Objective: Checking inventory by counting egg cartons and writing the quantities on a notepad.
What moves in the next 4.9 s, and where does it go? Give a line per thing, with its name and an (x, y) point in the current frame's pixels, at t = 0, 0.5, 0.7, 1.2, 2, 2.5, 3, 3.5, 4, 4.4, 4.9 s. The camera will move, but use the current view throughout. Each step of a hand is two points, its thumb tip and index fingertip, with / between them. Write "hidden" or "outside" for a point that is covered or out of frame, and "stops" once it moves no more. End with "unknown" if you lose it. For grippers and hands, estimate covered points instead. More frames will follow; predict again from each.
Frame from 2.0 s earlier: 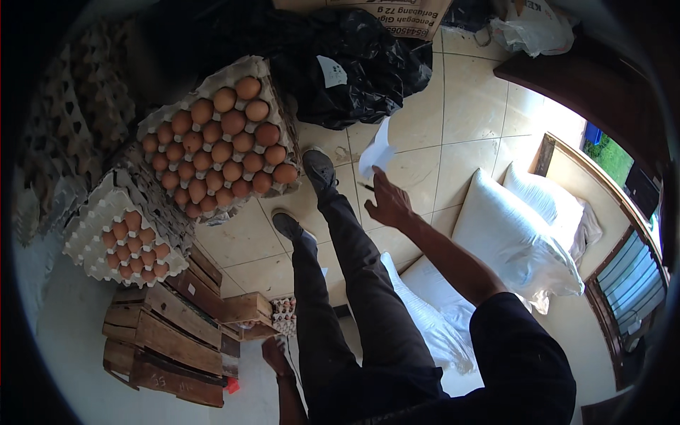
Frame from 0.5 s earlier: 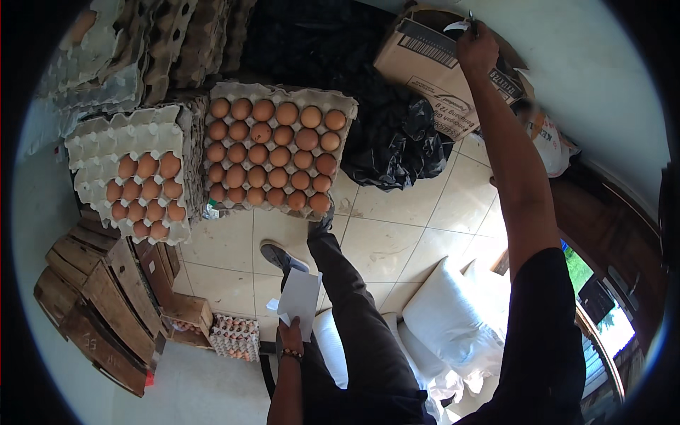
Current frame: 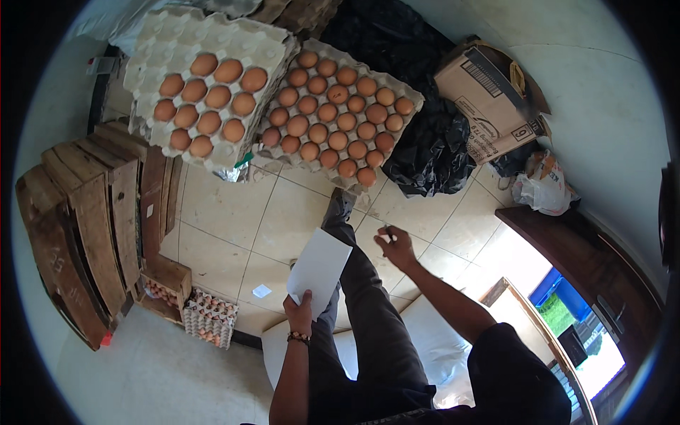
white paper sheet: (318, 272) (258, 375) outside outside outside outside outside outside outside outside outside
black ballpoint pen: (389, 233) (322, 397) outside outside hidden outside outside outside outside outside outside
left hand: (309, 291)/(305, 286) (268, 390)/(251, 373) outside outside outside outside outside outside outside outside outside
right hand: (376, 237)/(382, 235) (288, 403)/(296, 382) outside outside unknown

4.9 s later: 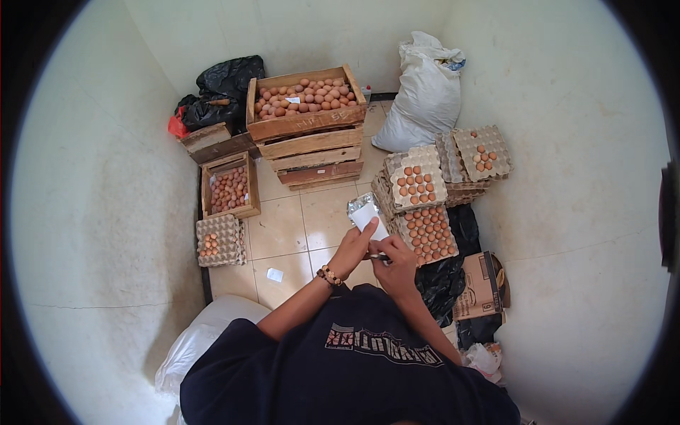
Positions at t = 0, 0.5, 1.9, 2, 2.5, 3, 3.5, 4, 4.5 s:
white paper sheet: (369, 222) (325, 211) (437, 265) (432, 293) (411, 269) (361, 283) (322, 258) (275, 244) (285, 183)
black ballpoint pen: (379, 256) (357, 266) (454, 270) (448, 295) (438, 263) (393, 250) (407, 248) (334, 223) (312, 170)
left hand: (372, 222)/(377, 238) (303, 208)/(317, 203) (321, 277)/(319, 273) (318, 299)/(320, 290) (310, 284)/(310, 289) (356, 266)/(356, 264) (315, 243)/(321, 232) (270, 230)/(275, 212) (270, 166)/(280, 158)
right hand: (376, 250)/(374, 244) (355, 266)/(356, 264) (451, 263)/(455, 265) (444, 289)/(447, 291) (427, 266)/(432, 254) (381, 255)/(380, 243) (402, 241)/(404, 225) (334, 210)/(328, 219) (292, 165)/(302, 161)

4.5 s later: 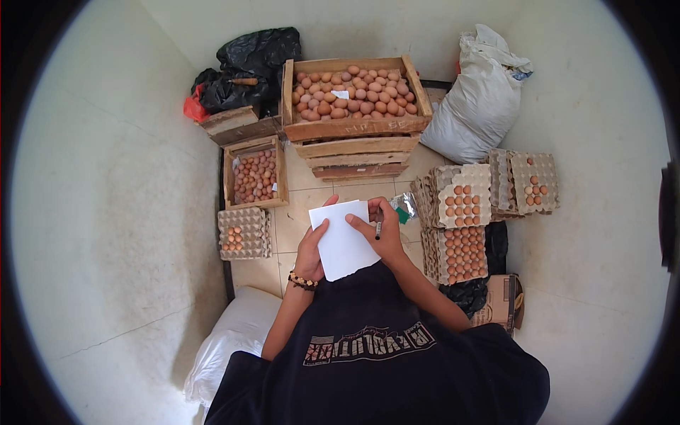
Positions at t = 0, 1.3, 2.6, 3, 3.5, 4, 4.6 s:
white paper sheet: (344, 239) (262, 146) (287, 85) (287, 89) (284, 89) (288, 92) (291, 96)
black ballpoint pen: (378, 225) (396, 82) (315, 73) (315, 78) (301, 85) (319, 79) (319, 75)
left hand: (327, 220)/(337, 202) (233, 128)/(245, 129) (247, 72)/(289, 62) (247, 75)/(291, 62) (241, 81)/(284, 64) (267, 74)/(297, 64) (271, 75)/(296, 65)
right hand: (353, 217)/(365, 209) (394, 72)/(386, 73) (279, 83)/(284, 74) (280, 88)/(283, 79) (270, 91)/(271, 84) (286, 90)/(290, 80) (291, 87)/(295, 80)

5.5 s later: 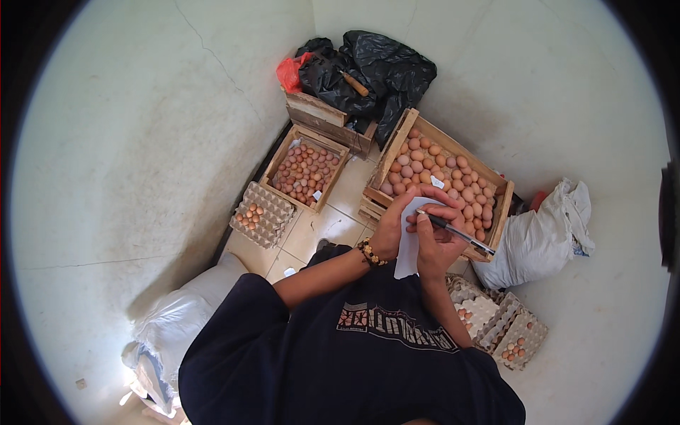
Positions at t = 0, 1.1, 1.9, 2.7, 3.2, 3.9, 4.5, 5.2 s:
black ballpoint pen: (456, 232) (441, 235) (431, 236) (441, 238) stops
left hand: (412, 186)/(444, 199) (386, 178)/(439, 199) (385, 177)/(440, 196) stops
right hand: (424, 215)/(432, 211) (404, 216)/(413, 211) (400, 208)/(407, 204) (404, 224)/(417, 213) (400, 225)/(411, 214) (398, 217)/(412, 207) stops

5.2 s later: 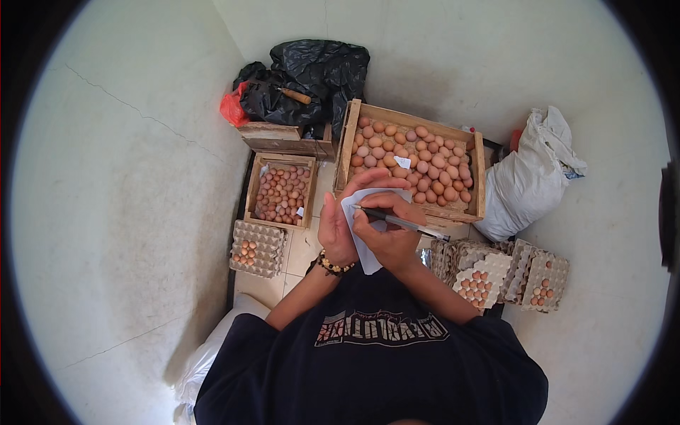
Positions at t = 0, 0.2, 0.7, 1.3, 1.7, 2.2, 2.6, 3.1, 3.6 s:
black ballpoint pen: (402, 223) (402, 223) (405, 224) (405, 223) (412, 213) (409, 221) stops
left hand: (315, 193)/(386, 172) (314, 192)/(385, 171) (316, 191)/(385, 170) (328, 194)/(378, 163) (354, 228)/(380, 160) (354, 229)/(386, 167) unknown
right hand: (358, 216)/(367, 205) (359, 216)/(368, 204) (362, 214)/(373, 204) (366, 213)/(378, 203) (371, 206)/(378, 200) (367, 210)/(377, 203) stops

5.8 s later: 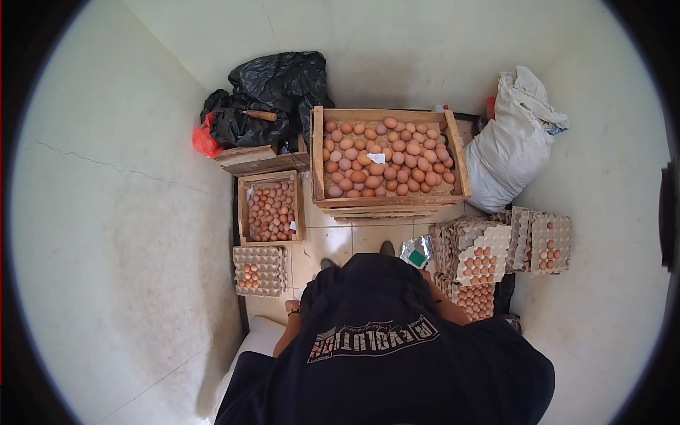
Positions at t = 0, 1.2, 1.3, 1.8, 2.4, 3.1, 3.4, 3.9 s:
white paper sheet: hidden (317, 278) (314, 279) (301, 290) (290, 300) (291, 257) (292, 269) (294, 267)
left hand: (289, 286)/(292, 283) (313, 284)/(315, 285) (307, 283)/(310, 284) (294, 294)/(295, 293) (290, 306)/(287, 305) (284, 265)/(283, 264) (293, 278)/(290, 278) (297, 277)/(294, 279)
right hand: (410, 267)/(412, 269) (399, 260)/(410, 260) (399, 257)/(410, 258) (389, 239)/(394, 245) (375, 237)/(384, 235) (390, 239)/(393, 241) stops

